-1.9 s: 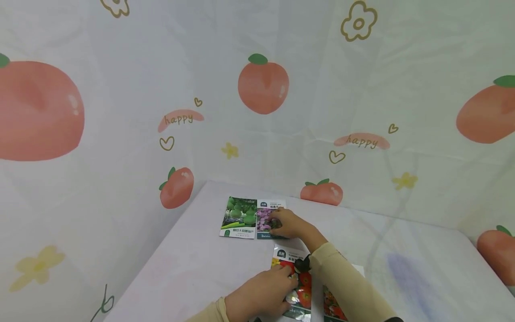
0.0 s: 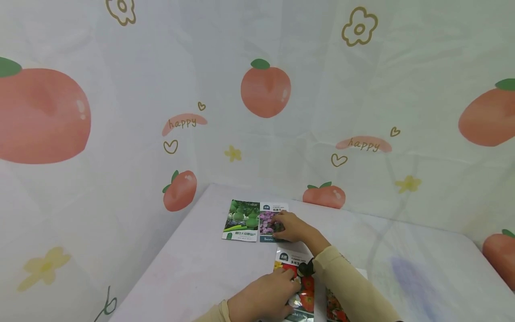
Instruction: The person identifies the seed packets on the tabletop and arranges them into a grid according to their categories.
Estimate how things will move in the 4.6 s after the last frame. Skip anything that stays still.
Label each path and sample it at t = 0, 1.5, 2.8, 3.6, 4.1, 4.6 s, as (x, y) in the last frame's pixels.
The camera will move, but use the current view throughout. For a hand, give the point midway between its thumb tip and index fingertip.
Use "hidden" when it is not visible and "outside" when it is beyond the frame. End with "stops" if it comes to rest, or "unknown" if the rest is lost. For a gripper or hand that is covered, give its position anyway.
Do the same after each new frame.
purple flower seed packet: (274, 223) (286, 222) (296, 224) (301, 225) (306, 225) (309, 227)
right hand: (268, 232) (280, 232) (291, 234) (296, 235) (299, 236) (303, 237)

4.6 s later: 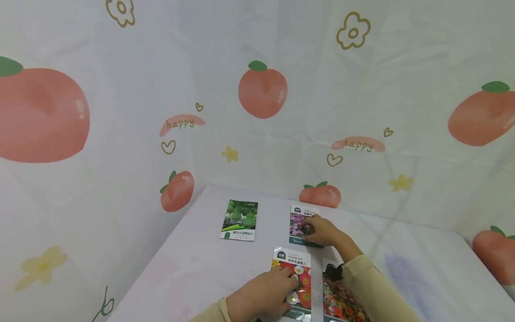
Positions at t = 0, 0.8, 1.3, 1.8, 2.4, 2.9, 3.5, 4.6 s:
purple flower seed packet: (306, 225) (311, 227) (316, 228) (320, 230) (326, 231) (330, 232) (335, 234) (341, 236)
right hand: (300, 236) (306, 237) (310, 238) (314, 239) (320, 241) (325, 242) (330, 243) (336, 246)

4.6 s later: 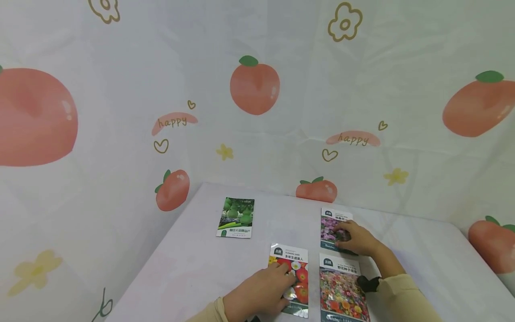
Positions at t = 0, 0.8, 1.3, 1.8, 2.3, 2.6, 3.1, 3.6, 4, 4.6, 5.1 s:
left hand: (292, 299) (292, 297) (292, 296) (284, 280) (275, 253) (267, 245) (251, 231) (241, 214) (235, 216) (235, 218) (236, 223)

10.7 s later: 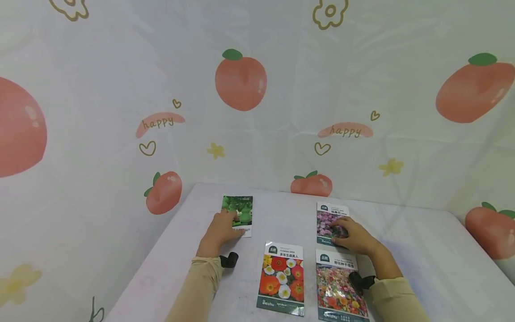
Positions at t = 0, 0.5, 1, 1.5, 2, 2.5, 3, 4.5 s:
green vegetable seed packet: (236, 216) (239, 217) (244, 217) (245, 217) stops
left hand: (238, 229) (242, 229) (247, 230) (247, 230) stops

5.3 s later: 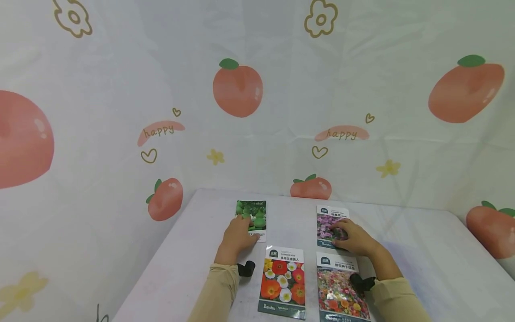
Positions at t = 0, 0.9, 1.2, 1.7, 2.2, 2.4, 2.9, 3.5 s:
green vegetable seed packet: (250, 221) (257, 221) (260, 222) (266, 221) (275, 221) (278, 221) (284, 221) (288, 222)
left hand: (253, 233) (260, 233) (263, 233) (269, 233) (277, 231) (281, 232) (287, 233) (291, 231)

